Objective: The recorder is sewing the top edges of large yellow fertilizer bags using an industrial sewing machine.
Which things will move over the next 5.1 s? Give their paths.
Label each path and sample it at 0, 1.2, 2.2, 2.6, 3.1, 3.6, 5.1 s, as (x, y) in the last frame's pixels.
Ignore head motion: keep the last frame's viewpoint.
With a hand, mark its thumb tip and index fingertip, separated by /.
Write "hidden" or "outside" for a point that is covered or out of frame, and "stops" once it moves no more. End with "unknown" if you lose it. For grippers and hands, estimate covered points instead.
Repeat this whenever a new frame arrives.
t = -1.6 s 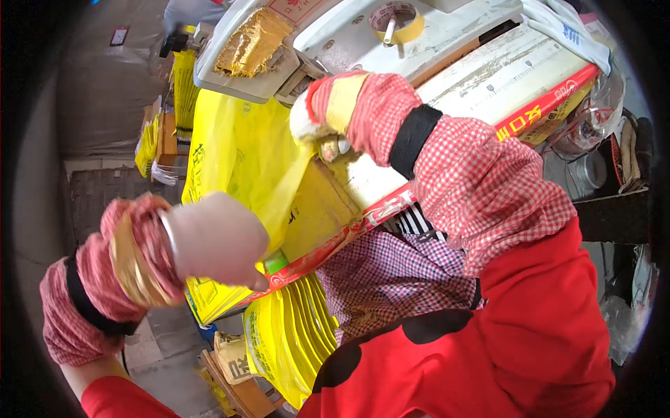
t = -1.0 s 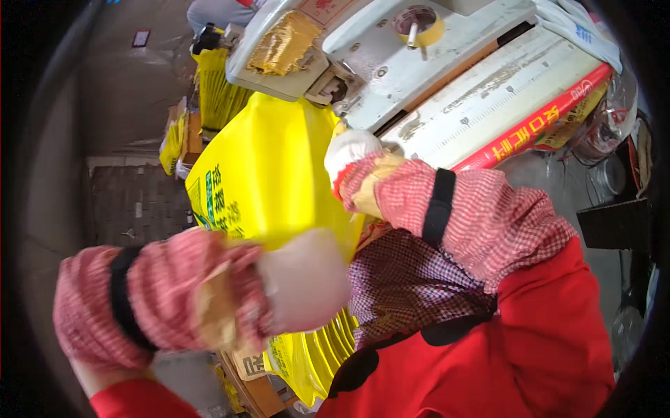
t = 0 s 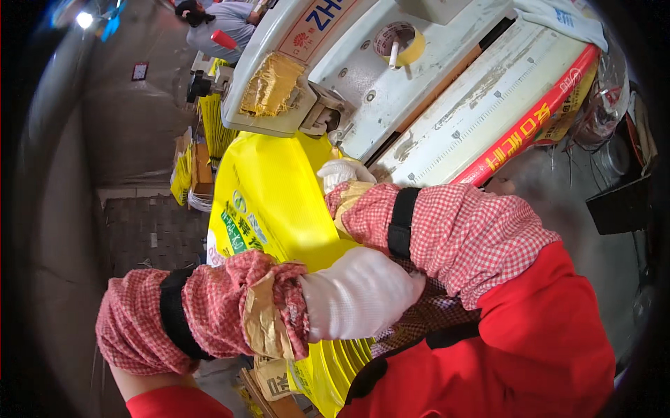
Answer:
yellow fertilizer bag: (274, 204) (220, 193) (257, 319) (262, 327) (293, 376) (309, 363) (310, 371)
yellow fertilizer bag: (253, 308) (253, 308) (253, 308) (253, 308) (253, 308) (253, 308) (220, 305)
left hand: (385, 302)/(392, 287) (252, 255)/(252, 256) (257, 345)/(262, 339) (302, 367)/(310, 355) (355, 398)/(356, 395) (369, 386)/(364, 389) (300, 293)/(299, 299)
right hand: (330, 158)/(319, 169) (321, 193)/(310, 176) (256, 301)/(244, 294) (328, 269)/(316, 253) (328, 305)/(322, 302) (341, 304)/(331, 302) (300, 225)/(316, 227)

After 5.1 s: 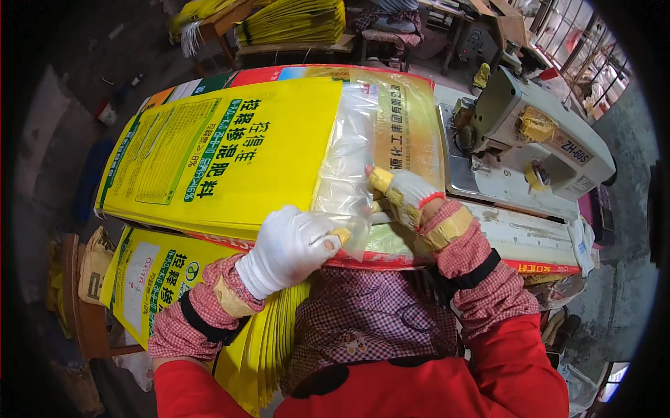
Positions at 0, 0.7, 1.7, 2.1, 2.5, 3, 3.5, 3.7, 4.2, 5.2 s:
yellow fertilizer bag: (225, 152) (226, 168) (228, 220) (205, 200) (259, 158) (299, 184) (271, 176) (314, 250) (363, 259) (367, 183)
left hand: (336, 241)/(329, 247) (208, 150)/(206, 156) (331, 139)/(337, 129) (295, 89)/(296, 86) outside (436, 44)/(407, 39) (389, 22)/(382, 14) (421, 87)/(416, 86) (438, 130)/(441, 129) (481, 173)/(495, 156)
right hand: (365, 171)/(366, 187) (364, 193)/(371, 188) (273, 173)/(271, 168) (252, 191)/(254, 176) (313, 295)/(297, 279) (447, 215)/(453, 190) (402, 205)/(401, 192) (430, 215)/(426, 193) (469, 267)/(465, 260) (450, 176)/(445, 177)

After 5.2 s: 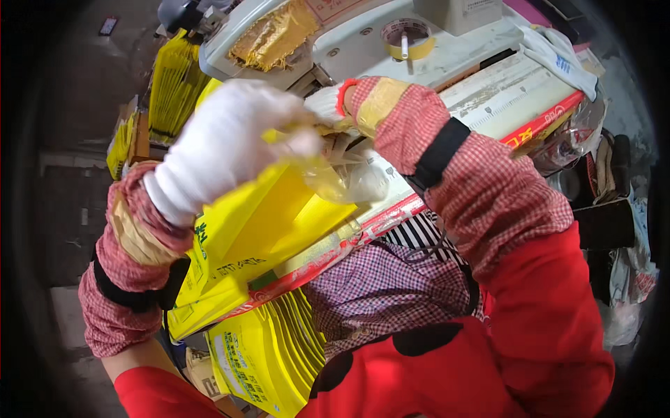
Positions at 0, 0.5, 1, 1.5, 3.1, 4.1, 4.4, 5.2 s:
yellow fertilizer bag: (256, 219) (252, 151) (254, 175) (236, 168) (195, 149) (190, 221) (208, 288) (193, 317)
left hand: (285, 151)/(290, 113) (289, 242)/(256, 232) (292, 317)/(275, 294) (274, 308)/(250, 289) (292, 165)/(290, 164) (203, 287)/(197, 273) (199, 330)/(190, 314) (266, 364)/(283, 350)
right hand: (302, 153)/(308, 151) (321, 152)/(310, 146) (329, 171)/(337, 157) (279, 227)/(273, 218) (296, 144)/(288, 145) (281, 192)/(265, 179) (291, 268)/(285, 258) (253, 301)/(247, 303)

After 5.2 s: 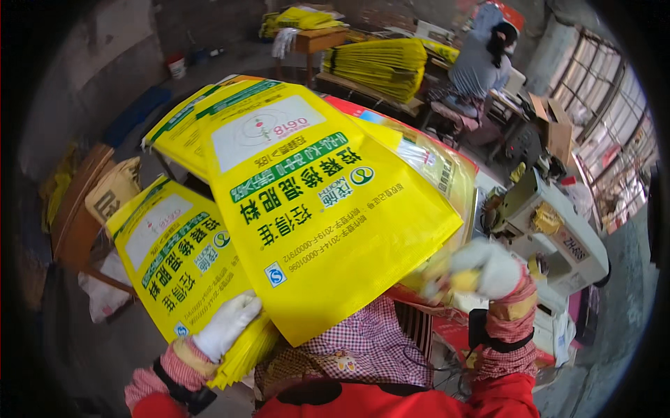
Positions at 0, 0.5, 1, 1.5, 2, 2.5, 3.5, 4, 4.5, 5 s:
yellow fertilizer bag: (309, 199) (255, 202) (172, 275) (203, 262) (194, 288) stops
yellow fertilizer bag: (186, 131) (186, 131) (186, 131) (186, 131) (186, 131) (320, 157) (304, 172) (296, 210) (289, 192) (364, 192)
left hand: (258, 301)/(268, 304) (261, 281)/(256, 270) (216, 356)/(213, 353) (199, 341)/(183, 323) (369, 226)/(369, 215) (364, 244)/(363, 241) (326, 319)/(327, 316) (411, 149)/(422, 138) (380, 126)/(382, 123) (474, 81)/(480, 77)
right hand: (450, 285)/(433, 278) (396, 226)/(396, 211) (284, 263)/(286, 258) (308, 282)/(302, 271) (342, 307)/(331, 301) (394, 215)/(383, 225) (377, 154)/(373, 151) (317, 173)/(319, 161) (337, 183)/(330, 187) (314, 290)/(311, 284)

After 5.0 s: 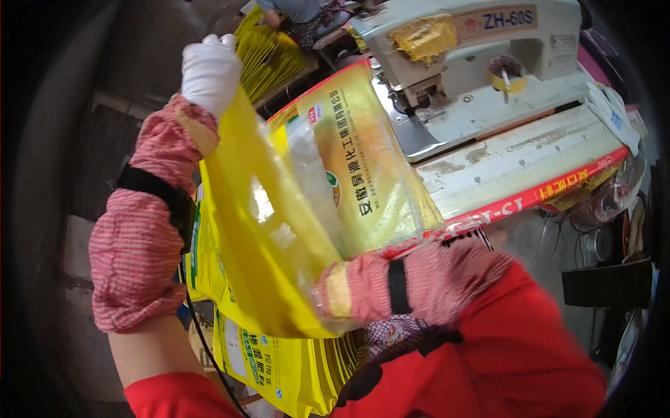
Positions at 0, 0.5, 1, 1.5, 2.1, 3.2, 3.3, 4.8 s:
yellow fertilizer bag: (251, 240) (284, 233) (275, 225) (353, 277) (356, 260) (300, 143) stops
left hand: (224, 59)/(223, 51) (285, 65)/(281, 65) (272, 62)/(268, 61) (373, 110)/(375, 106) (385, 122)/(391, 117) (374, 252)/(334, 219) (360, 268)/(329, 235) (438, 277)/(418, 259)
right hand: (322, 307)/(321, 302) (406, 190)/(418, 159) (356, 213)/(359, 200) (472, 233)/(468, 229) (471, 232)/(469, 223) (399, 152)/(403, 150) (397, 152)/(401, 152) (403, 131)/(398, 138)

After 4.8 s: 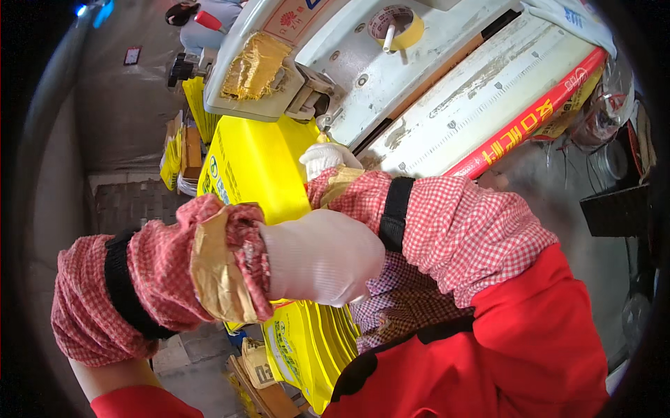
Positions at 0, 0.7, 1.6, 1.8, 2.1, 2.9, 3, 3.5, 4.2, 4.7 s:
yellow fertilizer bag: (262, 172) (269, 232) (198, 166) (190, 195) (174, 198) (238, 236) (258, 265) (266, 282) (263, 296) (250, 321)
left hand: (354, 295)/(336, 280) (279, 232)/(304, 198) (271, 192)/(271, 190) (192, 256)/(196, 248) (236, 260)/(185, 240) (240, 300)/(235, 289) (243, 313)/(238, 303) (305, 346)/(305, 341) (304, 370)/(300, 356) (306, 372)/(306, 359)
right hand: (321, 140)/(314, 153) (341, 195)/(342, 185) (304, 185)/(289, 145) (302, 174)/(298, 166) (265, 220)/(258, 215) (292, 270)/(280, 264) (317, 327)/(309, 323) (314, 232)/(316, 223) (286, 246)/(292, 239) (264, 335)/(273, 331)

